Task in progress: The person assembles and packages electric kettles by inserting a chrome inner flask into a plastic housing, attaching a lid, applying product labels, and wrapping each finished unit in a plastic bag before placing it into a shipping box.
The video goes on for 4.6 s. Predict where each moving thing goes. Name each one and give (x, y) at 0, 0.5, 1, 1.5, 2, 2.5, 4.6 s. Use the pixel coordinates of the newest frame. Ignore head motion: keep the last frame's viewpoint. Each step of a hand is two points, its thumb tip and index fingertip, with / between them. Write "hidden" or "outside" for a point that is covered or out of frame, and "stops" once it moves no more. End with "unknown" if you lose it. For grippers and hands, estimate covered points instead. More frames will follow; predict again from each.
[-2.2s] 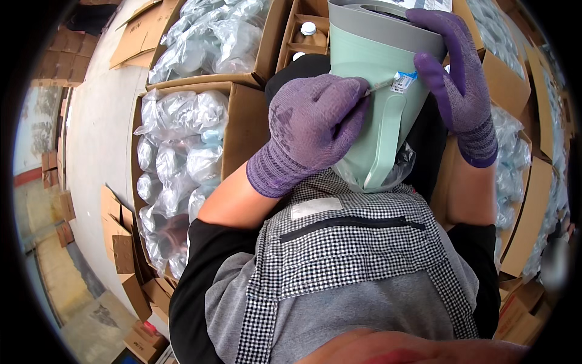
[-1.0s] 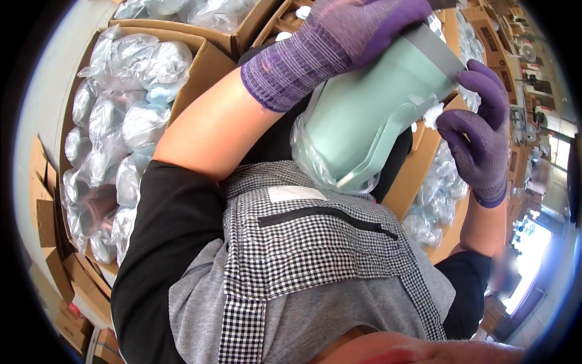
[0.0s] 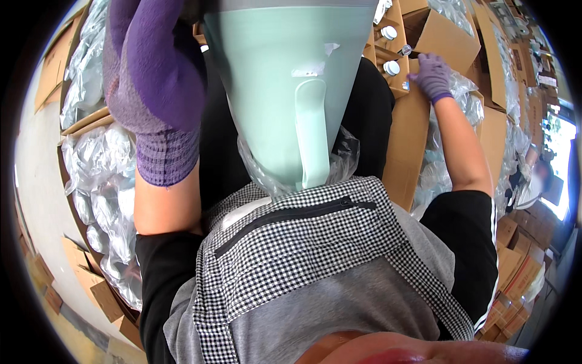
mint green thermos jug with grey base: (289, 86) (296, 44) stops
clear plastic bag: (291, 175) (325, 157) stops
left hand: outside outside outside outside (329, 22)/(322, 3) (330, 13)/outside outside
right hand: (413, 70)/(424, 57) outside outside/(378, 2) (385, 13)/outside (362, 15)/(342, 19) (347, 21)/(338, 18) (377, 17)/(378, 18)

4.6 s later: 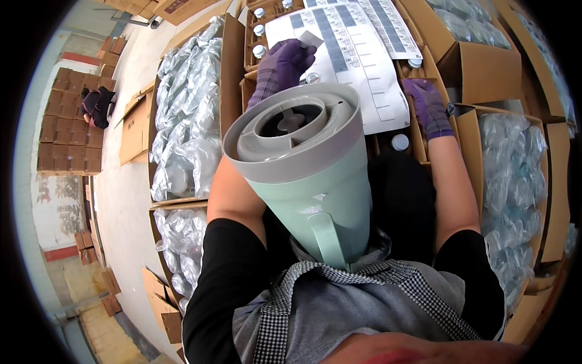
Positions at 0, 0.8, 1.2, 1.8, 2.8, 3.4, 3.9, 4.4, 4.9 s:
mint green thermos jug with grey base: (307, 177) (307, 177) (315, 192) (322, 182) (320, 182) (323, 181) (317, 180) (305, 209) (349, 250)
clear plastic bag: (364, 253) (364, 253) (364, 253) (364, 253) (364, 253) (364, 253) (364, 253) (346, 277) (349, 279)
small scraper blade with taped handle: (309, 40) (516, 27) (384, 158) (355, 131) (412, 154) (361, 170) hidden hidden hidden
grey and white barcode label: hidden (326, 24) (309, 206) (309, 160) (304, 162) (301, 160) (294, 160) (268, 222) (324, 307)
left hand: (295, 47)/(297, 44) (152, 348)/(46, 83) (272, 212)/(271, 193) (292, 161)/(280, 154) (253, 174)/(252, 135) (274, 148)/(271, 129) (229, 140)/(221, 111) (207, 180)/(199, 166) (332, 354)/(274, 335)
right hand: (406, 82)/(409, 80) (439, 31)/(407, 1) (353, 206)/(362, 186) (334, 148)/(344, 132) (363, 146)/(333, 118) (359, 112)/(309, 127) (363, 70)/(349, 59) (374, 280)/(372, 251) (421, 276)/(421, 255)

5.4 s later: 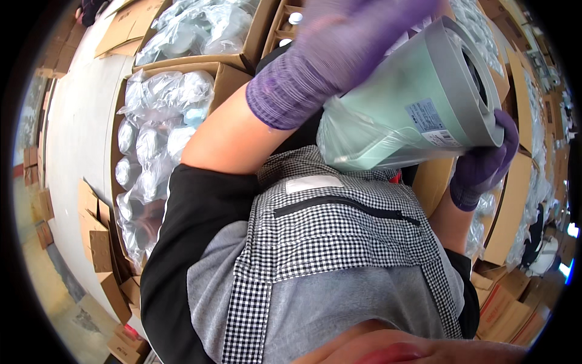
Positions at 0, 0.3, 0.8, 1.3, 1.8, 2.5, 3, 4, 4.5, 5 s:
mint green thermos jug with grey base: (414, 105) (409, 121) (416, 119) (390, 106) (394, 113) (411, 140) (416, 150) (416, 171) (433, 171) (385, 137)
clear plastic bag: (377, 141) (368, 147) (403, 124) (412, 120) (419, 110) (426, 144) (419, 151) (400, 161) (403, 162) (344, 153)
grey and white barcode label: (431, 124) (429, 151) (389, 140) (405, 129) (414, 122) (441, 173) hidden hidden hidden hidden
left hand: (436, 38)/(446, 32) (345, 82)/(339, 84) outside unknown
right hand: (500, 146)/(496, 111) (466, 151)/(489, 147) (523, 235)/(515, 175) (509, 70)/(501, 50) (538, 168)/(527, 168) (530, 164)/(527, 148) (507, 185)/(508, 177) unknown

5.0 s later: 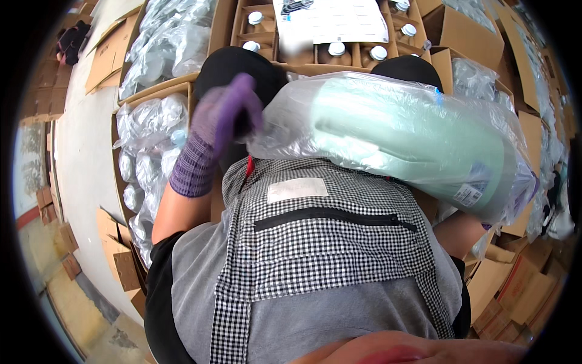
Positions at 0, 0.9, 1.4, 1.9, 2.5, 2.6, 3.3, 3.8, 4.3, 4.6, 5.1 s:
mint green thermos jug with grey base: (361, 118) (281, 83) (176, 266) (174, 254) (170, 238) (168, 244) (178, 237) (154, 245) stops
clear plastic bag: (319, 141) (262, 137) (176, 296) (168, 275) (159, 247) (157, 252) (166, 247) (143, 262) stops
pink thermos housing: hidden (122, 254) (122, 254) (122, 254) (122, 254) (122, 254) (122, 254) (122, 254) (122, 254) (127, 251) (134, 248)
clear plastic bag: hidden (121, 253) (121, 253) (121, 253) (121, 253) (121, 253) (121, 253) (121, 253) (121, 253) (127, 250) (134, 247)
left hand: (253, 81)/(265, 106) (168, 178)/(177, 166) (182, 306)/(185, 308) (161, 296)/(164, 298) (159, 249)/(160, 250) (158, 255)/(159, 256) (164, 241)/(165, 241) (159, 216)/(146, 210) (189, 195)/(182, 191) (145, 200)/(150, 202) (173, 220)/(176, 223)

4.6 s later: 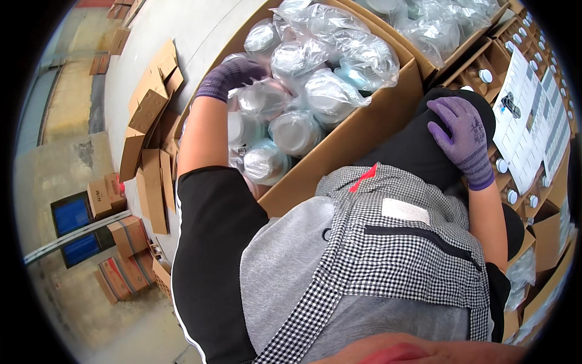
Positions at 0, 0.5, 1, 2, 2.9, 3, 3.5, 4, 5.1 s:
pink thermos housing: (216, 100) (214, 101) (214, 76) (540, 200) (526, 168) (531, 165) (529, 179) stops
clear plastic bag: (215, 99) (213, 99) (210, 75) (555, 191) (481, 166) stops
round grey base cap: (213, 98) (210, 98) (157, 52) hidden (556, 156) (558, 150) (562, 169) (569, 148) (559, 123)
left hand: (268, 74)/(266, 79) (266, 112)/(262, 116) (168, 97)/(179, 95) unknown
right hand: (434, 125)/(435, 103) (431, 122)/(432, 99) (424, 120)/(423, 97) (545, 207)/(570, 200) (537, 198)/(548, 155) (558, 183)/(547, 140) (555, 167)/(560, 150) (565, 156)/(570, 141) (557, 132)/(553, 115)

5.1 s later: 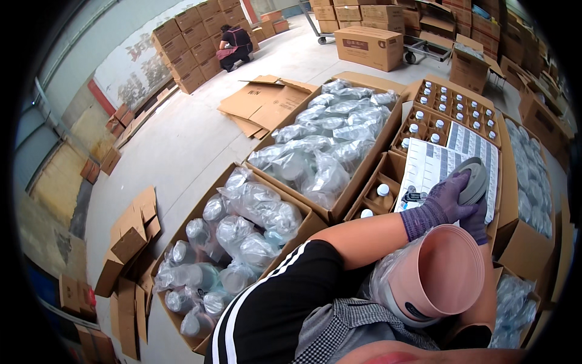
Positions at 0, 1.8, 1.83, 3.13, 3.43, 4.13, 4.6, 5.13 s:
pink thermos housing: (427, 280) (427, 280) (427, 280) (427, 280) (427, 280) (422, 273) (401, 262) (401, 262)
round grey base cap: (469, 182) (465, 222) (465, 222) hidden hidden (453, 221) (437, 171) (433, 241)
chrome inner flask: hidden (446, 252) (446, 252) (446, 226) (439, 244) (430, 256) (410, 248) hidden
left hand: (472, 206)/(468, 168) (453, 174)/(458, 165) (454, 177)/(459, 169) (448, 257)/(459, 188) (431, 264)/(466, 213) (439, 274)/(461, 229) (434, 176)/(431, 160) (413, 277)/(465, 242)
right hand: (479, 185)/(471, 174) (456, 279)/(466, 273) (456, 278)/(467, 272) (470, 257)/(471, 211) (454, 276)/(479, 222) (459, 220)/(466, 207) (447, 179)/(456, 168) (522, 236)/(496, 218)

